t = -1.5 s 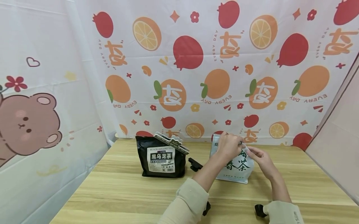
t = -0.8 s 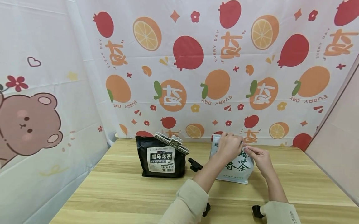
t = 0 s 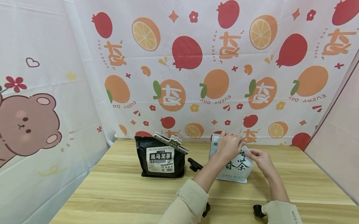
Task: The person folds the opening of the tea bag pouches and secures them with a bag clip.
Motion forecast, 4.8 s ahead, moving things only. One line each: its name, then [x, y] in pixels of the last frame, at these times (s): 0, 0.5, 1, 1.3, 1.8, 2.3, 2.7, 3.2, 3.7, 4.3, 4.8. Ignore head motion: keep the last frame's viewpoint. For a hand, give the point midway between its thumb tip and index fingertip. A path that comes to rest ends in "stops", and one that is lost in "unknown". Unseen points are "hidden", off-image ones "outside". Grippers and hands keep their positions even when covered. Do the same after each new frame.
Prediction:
black plastic bag clip: [195, 164] [195, 164] [195, 164] [195, 164] [195, 164] [202, 169] [201, 168] [199, 167] [202, 167] [205, 166] [207, 163]
left hand: [236, 144] [237, 142] [228, 140] [217, 143] [199, 157] [190, 166] [188, 168] [186, 167] [189, 164] [193, 164] [195, 159]

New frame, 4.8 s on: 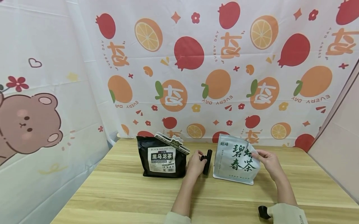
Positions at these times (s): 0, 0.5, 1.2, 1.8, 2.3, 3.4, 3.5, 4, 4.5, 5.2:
pale blue tea pouch with green lettering: [236, 160] [236, 160] [235, 160] [235, 160] [235, 160] [230, 160] [229, 159] [225, 159] stops
black plastic bag clip: [207, 162] [207, 158] [211, 153] [211, 147] [211, 143] [219, 131] [219, 131] [222, 130] [233, 126] [243, 127]
left hand: [196, 158] [196, 155] [200, 151] [200, 145] [199, 140] [207, 128] [207, 127] [210, 125] [222, 125] [231, 125]
right hand: [242, 154] [242, 154] [242, 153] [242, 153] [241, 153] [235, 152] [235, 152] [231, 151] stops

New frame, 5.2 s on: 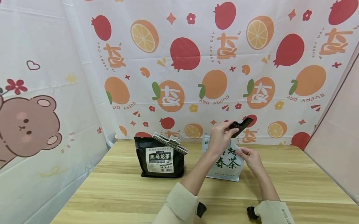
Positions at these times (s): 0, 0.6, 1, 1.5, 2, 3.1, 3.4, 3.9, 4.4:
black plastic bag clip: [241, 127] [243, 130] [244, 132] [244, 131] [247, 135] [240, 138] [241, 139] [243, 144] [243, 147]
left hand: [229, 125] [231, 127] [232, 129] [232, 128] [237, 133] [231, 137] [231, 138] [233, 143] [235, 145]

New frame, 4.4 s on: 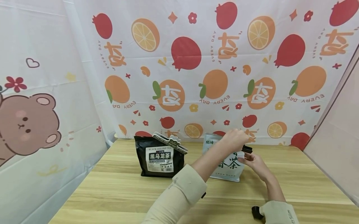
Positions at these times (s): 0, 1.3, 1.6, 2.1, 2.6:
black plastic bag clip: [243, 148] [230, 144] [231, 145] [243, 153] [241, 147]
left hand: [235, 146] [240, 148] [238, 150] [233, 150] [227, 139]

